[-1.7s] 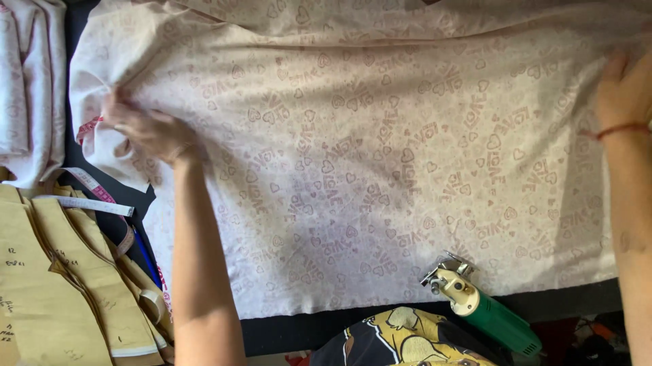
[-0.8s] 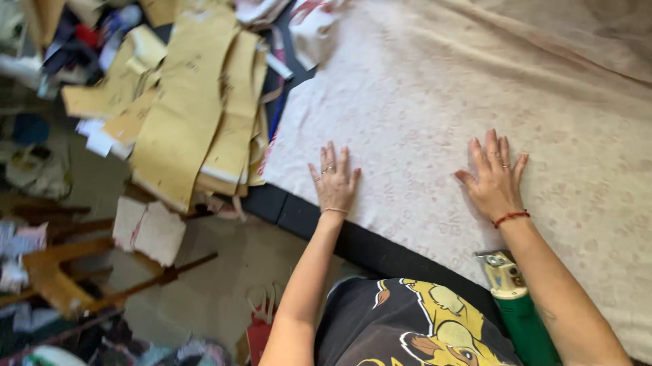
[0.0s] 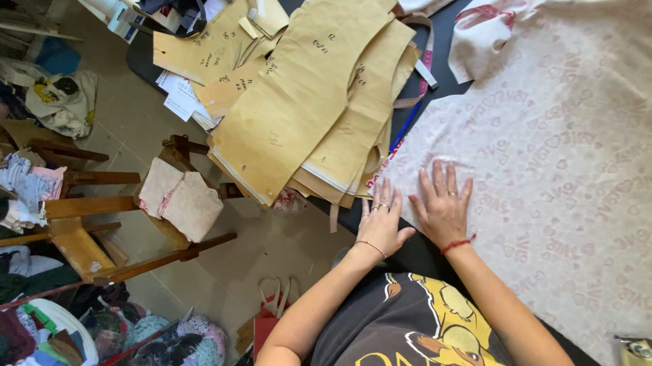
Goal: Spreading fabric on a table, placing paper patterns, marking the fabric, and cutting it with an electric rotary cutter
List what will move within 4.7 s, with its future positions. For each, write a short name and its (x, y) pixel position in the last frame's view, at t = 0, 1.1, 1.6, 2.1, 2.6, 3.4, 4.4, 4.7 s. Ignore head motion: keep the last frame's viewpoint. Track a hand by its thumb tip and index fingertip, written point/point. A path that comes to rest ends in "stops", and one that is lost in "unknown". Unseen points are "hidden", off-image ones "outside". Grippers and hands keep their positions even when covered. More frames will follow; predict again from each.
blue pen: (406, 124) (422, 132) (362, 138) (331, 131) (340, 121) (313, 113) (353, 121) (330, 120)
stack of brown paper bodice patterns: (306, 102) (282, 93) (297, 83) (290, 84) (298, 83) (277, 76) (272, 79) (280, 73)
left hand: (414, 230)/(399, 194) (274, 138)/(278, 115) (276, 138)/(274, 113) (304, 135)/(289, 112) (298, 130)/(293, 133) (286, 123)/(277, 113) (279, 138)/(284, 126) (306, 137)/(282, 106)
right hand: (409, 197)/(422, 171) (407, 132)/(404, 135) (345, 131)/(339, 118) (316, 125)/(319, 111) (326, 119)/(321, 99) (300, 115)/(291, 91) (335, 119)/(342, 94) (315, 112)/(313, 100)

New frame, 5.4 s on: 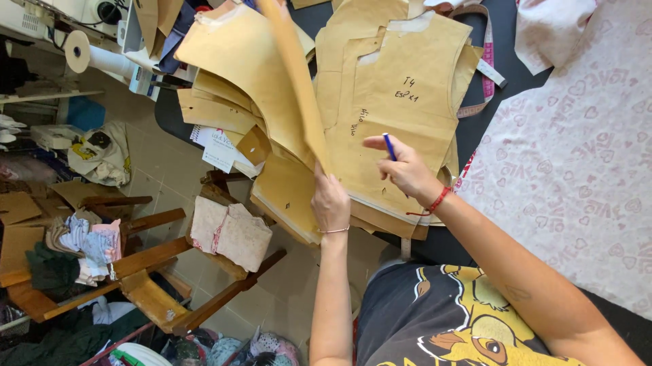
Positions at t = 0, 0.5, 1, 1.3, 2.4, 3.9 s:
blue pen: (391, 151) (460, 155) (392, 167) (381, 168) (406, 154) (380, 169)
stack of brown paper bodice patterns: (285, 102) (316, 101) (345, 101) (331, 107) (296, 111) (283, 132)
left hand: (335, 176)/(322, 152) (335, 180)/(339, 154) (381, 187)/(347, 150) (351, 177)/(343, 147) (341, 177)/(327, 158) (293, 176)/(291, 165)
right hand: (383, 163)/(368, 137) (434, 152)/(453, 124) (381, 167)/(379, 144) (367, 177)/(366, 151) (387, 155)/(389, 146) (359, 180)/(365, 166)

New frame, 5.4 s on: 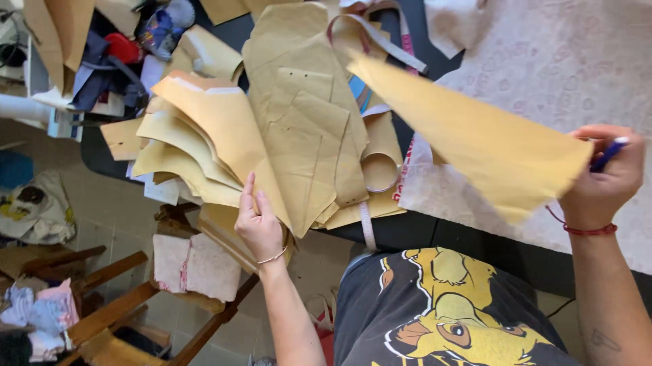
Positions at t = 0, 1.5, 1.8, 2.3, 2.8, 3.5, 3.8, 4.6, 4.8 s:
blue pen: (607, 156) (477, 165) (440, 194) (554, 156) (531, 162) (515, 148) (508, 150) (414, 161) (384, 166)
stack of brown paper bodice patterns: (219, 147) (227, 137) (225, 144) (221, 145) (249, 143) (272, 148) (271, 151) (201, 151) (199, 142)
long brown paper trouser pattern: (489, 142) (514, 130) (489, 136) (497, 131) (479, 162) (470, 155) stops
left hand: (258, 193)/(249, 175) (276, 193)/(264, 172) (276, 192)/(265, 174) (290, 189)/(285, 163) (255, 181)/(265, 150) (308, 212)/(316, 180) (298, 212)/(309, 163) (261, 205)/(246, 176) (279, 202)/(289, 177)
right hand: (581, 142)/(567, 136) (458, 159)/(470, 166) (434, 183)/(442, 186) (531, 155)/(546, 151) (507, 143)/(506, 161) (509, 107)/(506, 97) (493, 122)/(484, 114) (389, 165)/(383, 178) (365, 174)/(355, 167)

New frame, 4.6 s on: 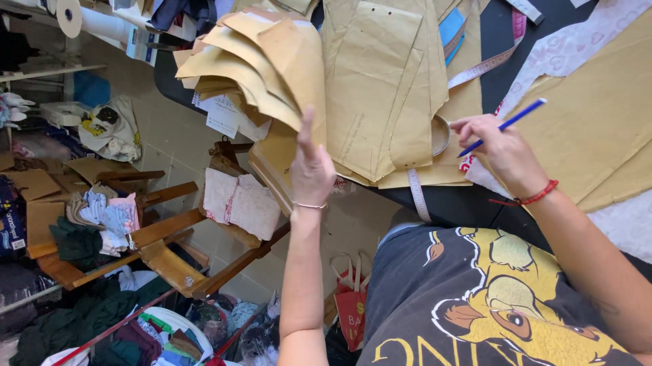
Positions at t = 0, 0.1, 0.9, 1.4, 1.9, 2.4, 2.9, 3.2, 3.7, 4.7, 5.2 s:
blue pen: (501, 128) (462, 130) (402, 128) (441, 100) (443, 91) (343, 164) (407, 114) (469, 104) (611, 120) outside outside
stack of brown paper bodice patterns: (270, 81) (268, 74) (291, 90) (282, 97) (283, 91) (280, 86) (300, 67) (353, 40) (376, 64) stops
long brown paper trouser pattern: (586, 127) (586, 127) (586, 127) (586, 127) (586, 127) (586, 127) (586, 127) (586, 127) (586, 127) outside outside
folded brown paper pattern: hidden hidden hidden hidden hidden (364, 69) (390, 31) (440, 48) (635, 2) (602, 23) outside
left hand: (318, 150)/(311, 116) (336, 152)/(352, 126) (372, 170)/(360, 124) (314, 158)/(270, 120) (319, 160)/(314, 118) (307, 145)/(310, 146) (381, 138)/(371, 116) (375, 117)/(384, 83) (463, 137)/(467, 136) (527, 111)/(521, 107) (414, 19)/(411, 37)
right hand: (469, 128)/(458, 142) (438, 135)/(425, 127) (386, 128)/(374, 121) (434, 112)/(430, 89) (414, 110)/(423, 84) (338, 167)/(319, 149) (379, 110)/(392, 88) (448, 97)/(457, 79) (648, 25)/outside outside unknown

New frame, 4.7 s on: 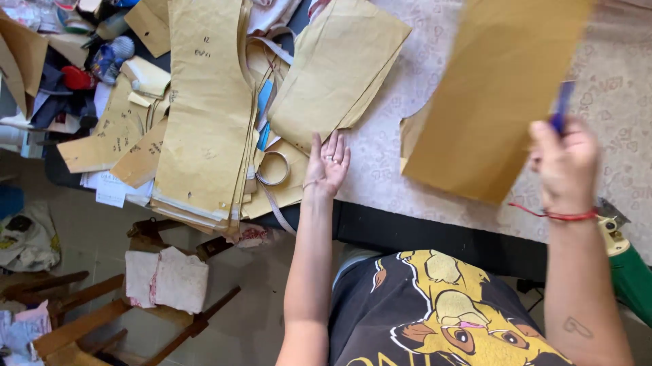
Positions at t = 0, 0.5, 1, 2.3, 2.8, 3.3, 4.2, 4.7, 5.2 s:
blue pen: (560, 110) (575, 159) (594, 221) hidden outside (628, 276) (622, 221) outside hidden
green electric rotary cutter: (627, 264) (627, 264) (627, 264) (627, 264) (627, 264) (605, 281) (557, 231) stops
long brown paper trouser pattern: (494, 97) (544, 85) (616, 69) (501, 170) (505, 169) (503, 167) (503, 163) (500, 168) (496, 163)
folded brown paper pattern: (336, 76) (217, 72) (261, 105) stops
left hand: (317, 135)/(328, 135) (225, 90)/(236, 101) (323, 162)/(321, 153) (345, 160)/(335, 160) (331, 154)/(330, 149) (333, 155)/(333, 146) (339, 154)/(339, 147) (336, 154)/(330, 146) (335, 149)/(322, 150)

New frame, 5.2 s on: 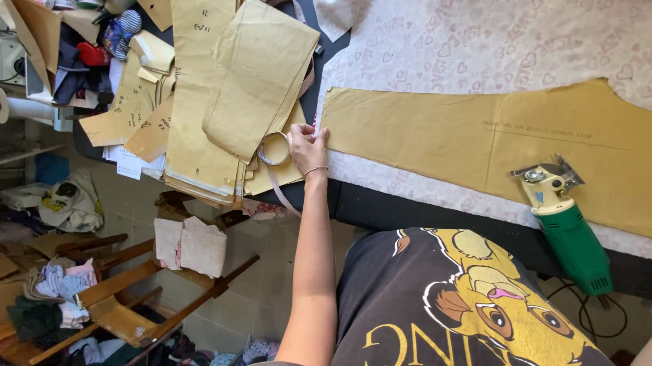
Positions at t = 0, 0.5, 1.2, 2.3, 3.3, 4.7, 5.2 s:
blue pen: hidden hidden (316, 116) (405, 88) (642, 107) (335, 150) (459, 180)
left hand: (326, 131)/(311, 131) (353, 135)/(352, 122) (382, 160)/(360, 133) (380, 160)/(352, 119) (387, 160)/(358, 119) (313, 146)/(320, 145) (311, 144)/(321, 142)

